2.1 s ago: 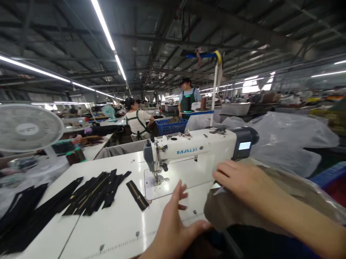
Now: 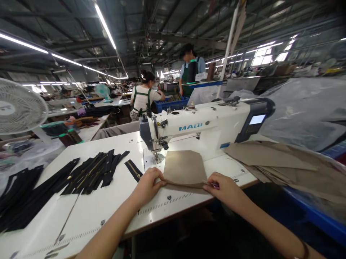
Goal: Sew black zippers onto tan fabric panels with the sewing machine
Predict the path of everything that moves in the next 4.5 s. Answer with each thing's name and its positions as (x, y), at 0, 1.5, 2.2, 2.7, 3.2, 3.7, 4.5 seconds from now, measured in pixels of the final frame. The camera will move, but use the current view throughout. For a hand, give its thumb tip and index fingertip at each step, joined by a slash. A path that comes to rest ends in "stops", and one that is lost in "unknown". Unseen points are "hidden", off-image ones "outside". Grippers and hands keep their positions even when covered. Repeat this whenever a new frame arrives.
tan fabric panel: (184, 170) (192, 173) (193, 174) (191, 175) (184, 174) (187, 172) (183, 163)
black zipper with gold teeth: (134, 171) (134, 171) (134, 171) (139, 175) (149, 178) (161, 182) (164, 174)
metal thread snips: (214, 186) (199, 220) (184, 183) (185, 183) (172, 182) stops
left hand: (164, 182)/(165, 183) (173, 175)/(172, 171) (185, 197)/(171, 162) (154, 196)/(144, 170) unknown
right hand: (205, 185)/(210, 190) (203, 211)/(189, 197) (180, 181)/(170, 169) (180, 183)/(171, 173) (170, 181)/(162, 171) (171, 182)/(160, 171) (171, 182)/(158, 167)

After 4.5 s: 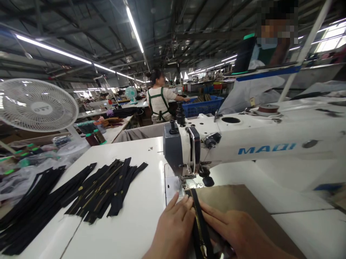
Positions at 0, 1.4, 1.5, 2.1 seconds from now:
tan fabric panel: (238, 212) (242, 229) (241, 226) (241, 229)
black zipper with gold teeth: (200, 227) (207, 245) (206, 241) (205, 242)
metal thread snips: (221, 253) (225, 255) (227, 254) (228, 251)
left hand: (195, 218)/(199, 213) (197, 232)/(200, 207) outside/(201, 211) outside/(201, 209)
right hand: (211, 240)/(188, 205) (217, 241)/(195, 214) (218, 242)/(196, 213) (218, 239)/(198, 211)

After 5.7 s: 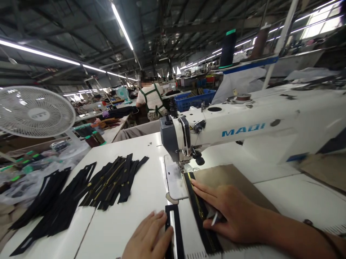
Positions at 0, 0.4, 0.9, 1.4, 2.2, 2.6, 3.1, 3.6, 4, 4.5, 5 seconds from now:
tan fabric panel: (228, 194) (230, 192) (230, 189) (232, 186) (230, 183) (229, 184) (222, 177) (221, 176) (221, 176) (222, 178) (218, 171)
black zipper with gold teeth: (200, 211) (199, 210) (199, 205) (199, 200) (195, 192) (199, 199) (195, 196) (196, 196) (197, 197) (198, 201) (193, 191)
black slotted trim strip: (174, 231) (175, 228) (196, 209) (197, 202) (193, 193) (197, 201) (194, 197) (194, 198) (195, 199) (197, 202) (192, 193)
metal thread snips: (216, 218) (214, 217) (214, 215) (214, 217) (215, 217) (215, 217) (211, 209) (210, 208) (209, 206) (211, 208) (206, 193)
left hand: (165, 248)/(176, 227) (167, 236)/(175, 219) (191, 185)/(192, 181) (191, 184)/(193, 180) unknown
right hand: (209, 222)/(193, 188) (211, 223)/(192, 189) (212, 224)/(188, 193) (213, 222)/(190, 195) (203, 199)/(190, 186) (213, 223)/(188, 195) (207, 213)/(184, 189) (207, 212)/(184, 187) (206, 211)/(185, 185) (205, 211)/(186, 185) (199, 199)/(186, 180)

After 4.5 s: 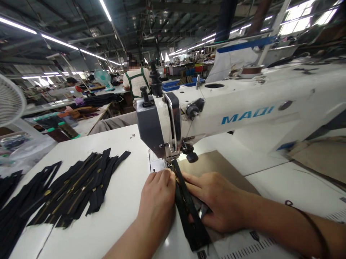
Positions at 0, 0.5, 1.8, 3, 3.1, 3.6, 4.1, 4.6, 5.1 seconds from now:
tan fabric panel: (214, 174) (209, 166) (212, 181) (202, 160) (203, 157) (207, 154) (205, 152) (202, 162) (203, 163)
black zipper with gold teeth: (187, 203) (182, 191) (179, 185) (175, 171) (175, 172) (177, 174) (178, 173) (175, 171) (175, 171)
black slotted trim strip: (185, 205) (180, 194) (178, 188) (176, 174) (176, 174) (179, 176) (179, 176) (177, 172) (177, 172)
metal thread snips: (202, 211) (196, 193) (207, 247) (198, 188) (198, 189) (196, 192) (195, 196) (194, 200) (193, 201)
left hand: (171, 183)/(175, 181) (171, 184)/(176, 181) (174, 202)/(181, 198) (168, 185)/(176, 179) (170, 185)/(177, 178) (171, 186)/(177, 179) (174, 186)/(179, 179) (171, 183)/(176, 181) (171, 184)/(177, 181)
right hand: (195, 215)/(173, 185) (188, 200)/(173, 179) (212, 240)/(183, 207) (188, 184)/(182, 179) (186, 180)/(183, 173) (178, 167)/(176, 169) (177, 158)/(181, 157) (194, 192)/(179, 186) (197, 193)/(179, 190)

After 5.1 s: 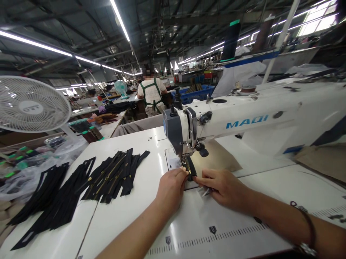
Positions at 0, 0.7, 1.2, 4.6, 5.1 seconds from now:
metal thread snips: (205, 191) (205, 192) (198, 187) hidden hidden
left hand: (187, 176)/(191, 173) (188, 182)/(194, 179) (187, 187)/(193, 183) unknown
right hand: (208, 184)/(193, 181) (204, 186)/(199, 188) (197, 180)/(193, 182) unknown

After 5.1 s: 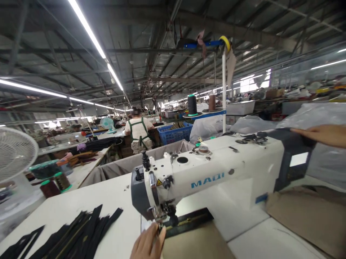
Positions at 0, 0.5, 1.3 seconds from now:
black zipper with gold teeth: hidden outside (177, 242)
black slotted trim strip: hidden outside (177, 245)

